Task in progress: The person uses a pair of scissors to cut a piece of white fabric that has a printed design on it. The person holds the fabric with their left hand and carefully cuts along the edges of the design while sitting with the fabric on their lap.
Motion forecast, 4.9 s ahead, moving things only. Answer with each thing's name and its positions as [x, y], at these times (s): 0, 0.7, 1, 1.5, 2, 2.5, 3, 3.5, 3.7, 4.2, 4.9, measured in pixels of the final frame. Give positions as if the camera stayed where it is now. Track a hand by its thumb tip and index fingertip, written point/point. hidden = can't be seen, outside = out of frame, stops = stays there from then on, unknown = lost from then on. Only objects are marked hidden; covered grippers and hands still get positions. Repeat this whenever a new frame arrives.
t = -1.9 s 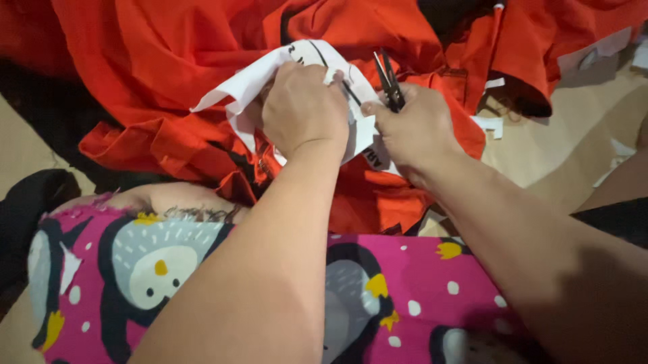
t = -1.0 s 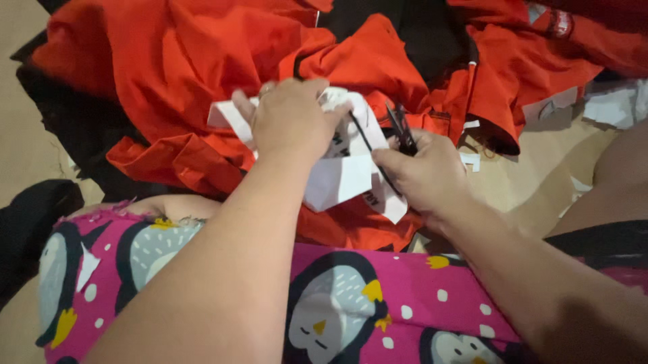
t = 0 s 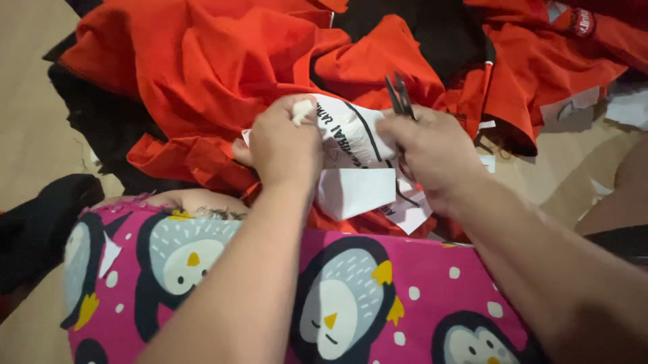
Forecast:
black thread snips: [401, 101] [395, 86] [425, 79] [423, 72] [447, 65] [433, 87] [419, 120] [452, 46] [451, 62] [368, 151] [377, 129]
white fabric with lettering: [349, 142] [353, 138] [354, 133] [371, 129] [374, 130] [367, 97] [359, 107] [369, 78] [370, 83] [382, 91] [390, 84]
red and black garment: [228, 71] [228, 71] [219, 75] [213, 84] [206, 80] [227, 76] [216, 78] [216, 86] [222, 87] [219, 84] [216, 90]
thin frayed white scrap: [303, 111] hidden hidden hidden [249, 143] [407, 228] stops
left hand: [310, 105]/[315, 104] [315, 110]/[315, 105] [250, 91]/[271, 111] [314, 57]/[297, 95] [206, 56]/[340, 115] [312, 72]/[332, 66] [339, 73]/[333, 76] [333, 78]/[329, 81] [331, 77]/[335, 81] [336, 75]/[329, 83] [344, 67]/[347, 88]
right hand: [374, 124]/[387, 141] [368, 109]/[364, 111] [391, 96]/[402, 106] [400, 89]/[400, 75] [411, 92]/[418, 91] [404, 97]/[413, 116] [373, 159]/[424, 100] [447, 83]/[455, 61] [432, 67]/[445, 52] [367, 118]/[367, 152] [376, 95]/[359, 125]

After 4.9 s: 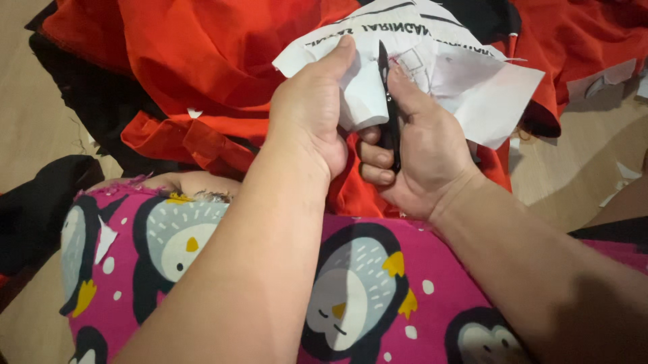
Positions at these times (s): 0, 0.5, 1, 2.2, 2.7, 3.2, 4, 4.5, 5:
black thread snips: [390, 106] [399, 105] [413, 112] [412, 99] [417, 108] [409, 101] [404, 94] [399, 94] [384, 91]
white fabric with lettering: [405, 56] [409, 61] [400, 61] [391, 58] [395, 61] [396, 62] [391, 56] [386, 64] [378, 66]
left hand: [355, 36]/[357, 60] [363, 55]/[364, 56] [363, 71]/[361, 58] [357, 83]/[355, 81] [349, 82]/[345, 69] [360, 96]/[354, 73] [359, 95]/[353, 79] [368, 114]/[367, 92] [367, 125]/[374, 96]
right hand: [389, 68]/[370, 102] [395, 76]/[394, 98] [402, 85]/[385, 128] [396, 74]/[382, 116] [402, 82]/[398, 132] [393, 79]/[390, 121] [384, 69]/[387, 117] [387, 79]/[387, 115] [374, 86]/[382, 118]

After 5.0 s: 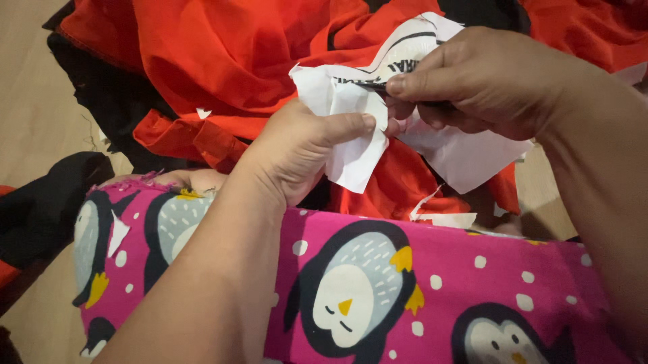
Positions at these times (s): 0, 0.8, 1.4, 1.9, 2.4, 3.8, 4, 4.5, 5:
black thread snips: [395, 91] [396, 101] [389, 90] [392, 92] [389, 88] [409, 112] [408, 135] [426, 141] [471, 151]
white fabric with lettering: [390, 66] [384, 71] [388, 67] [391, 60] [394, 55] [421, 66] [425, 68] [430, 68] [453, 63]
red and black garment: [228, 59] [224, 62] [225, 65] [227, 61] [225, 57] [232, 60] [234, 56] [232, 56] [255, 61]
left hand: [379, 123]/[385, 96] [343, 94]/[336, 74] [360, 101]/[360, 72] [367, 102]/[366, 71] [374, 110]/[373, 73] [342, 71]/[333, 99] [335, 87]/[331, 71] [347, 92]/[341, 78] [374, 66]/[363, 73]
right hand: [385, 85]/[392, 117] [393, 98]/[384, 122] [390, 77]/[390, 101] [391, 78]/[398, 109] [390, 74]/[412, 103] [424, 113]/[424, 136] [374, 166]/[399, 126] [440, 159]/[439, 151] [456, 136]/[432, 106]

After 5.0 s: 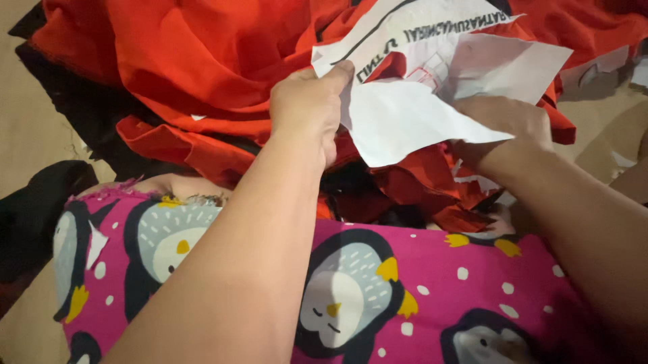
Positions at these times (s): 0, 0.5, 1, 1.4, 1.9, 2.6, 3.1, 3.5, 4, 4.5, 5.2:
black thread snips: [456, 144] [486, 102] [434, 145] [400, 114] [415, 105] [390, 107] [375, 109] [387, 114] [417, 98] [418, 94] [386, 122]
white fabric with lettering: [430, 56] [420, 55] [436, 57] [437, 60] [433, 60] [419, 65] [422, 48] [428, 65] [441, 55] [436, 49] [424, 60]
red and black garment: [228, 63] [224, 61] [221, 60] [225, 63] [223, 68] [213, 69] [214, 61] [228, 63] [234, 68] [225, 65] [220, 67]
left hand: [351, 62]/[341, 70] [332, 82]/[325, 80] [349, 72]/[355, 57] [344, 70]/[363, 63] [368, 108]/[356, 75] [360, 147]/[340, 101] [371, 141]/[365, 136] [375, 182]/[363, 176] [407, 195]/[397, 188] [349, 90]/[360, 101] [332, 132]/[337, 77]
right hand: [440, 129]/[415, 100] [494, 120]/[479, 106] [431, 96]/[421, 151] [400, 102]/[398, 130] [428, 82]/[379, 99] [346, 112]/[404, 145] [364, 129]/[380, 81] [391, 126]/[388, 114] [411, 107]/[405, 107] [411, 109]/[408, 94] [378, 91]/[364, 140]

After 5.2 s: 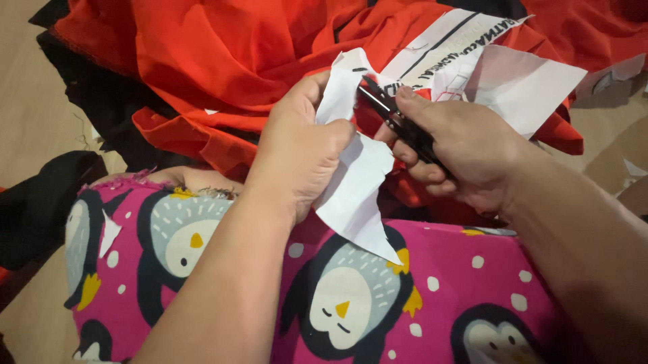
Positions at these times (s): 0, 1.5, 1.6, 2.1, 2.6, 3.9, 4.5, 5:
black thread snips: [403, 123] [412, 85] [415, 90] [407, 93] [402, 96] [400, 75] [467, 59] [556, 76]
white fabric with lettering: [446, 63] [412, 47] [410, 44] [419, 41] [431, 40] [444, 54] [466, 39] [459, 50]
red and black garment: [243, 61] [238, 63] [240, 61] [237, 57] [237, 57] [241, 56] [261, 63] [252, 60]
plain white fabric offcut: hidden hidden hidden hidden hidden [351, 189] [349, 170] [349, 170]
left hand: [349, 131]/[357, 76] [346, 99]/[353, 100] [351, 93]/[358, 81] [357, 86]/[338, 94] [364, 99]/[356, 98] [304, 105]/[301, 91] [396, 119]/[402, 123] [384, 73]/[374, 28]
right hand: [397, 91]/[380, 140] [401, 59]/[404, 117] [403, 65]/[408, 122] [397, 65]/[396, 123] [391, 66]/[393, 127] [409, 72]/[409, 115] [438, 63]/[446, 78] [517, 83]/[544, 84]

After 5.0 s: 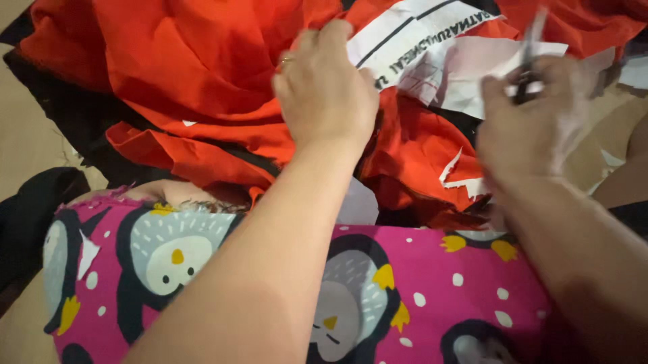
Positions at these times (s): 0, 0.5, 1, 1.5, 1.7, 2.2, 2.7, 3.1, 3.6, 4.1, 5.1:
black thread snips: [528, 69] [560, 63] [569, 62] [573, 82] [495, 115] [538, 83] [525, 101] [483, 105] [512, 75] [529, 70] [536, 69]
white fabric with lettering: [430, 49] [421, 61] [410, 55] [412, 50] [435, 45] [446, 46] [452, 35] [460, 37] [465, 33] [469, 33] [479, 37]
red and black garment: [228, 69] [229, 67] [236, 63] [234, 77] [246, 73] [261, 75] [262, 78] [264, 78] [269, 77] [272, 74] [275, 76]
left hand: [361, 75]/[346, 30] [375, 37]/[314, 66] [392, 56]/[408, 97] [410, 61]/[415, 63] [450, 62]/[439, 66] [455, 63]/[442, 72] [456, 61]/[441, 61] [461, 62]/[454, 66] [495, 53]/[486, 72] [501, 47]/[497, 69] [522, 59]/[519, 72]
right hand: [492, 77]/[517, 77] [490, 92]/[529, 89] [495, 99]/[522, 94] [538, 90]/[529, 101] [466, 113]/[461, 139] [486, 98]/[520, 96] [529, 101]/[500, 117] [491, 116]/[458, 125] [517, 85]/[490, 112] [524, 86]/[502, 112] [523, 93]/[496, 117]

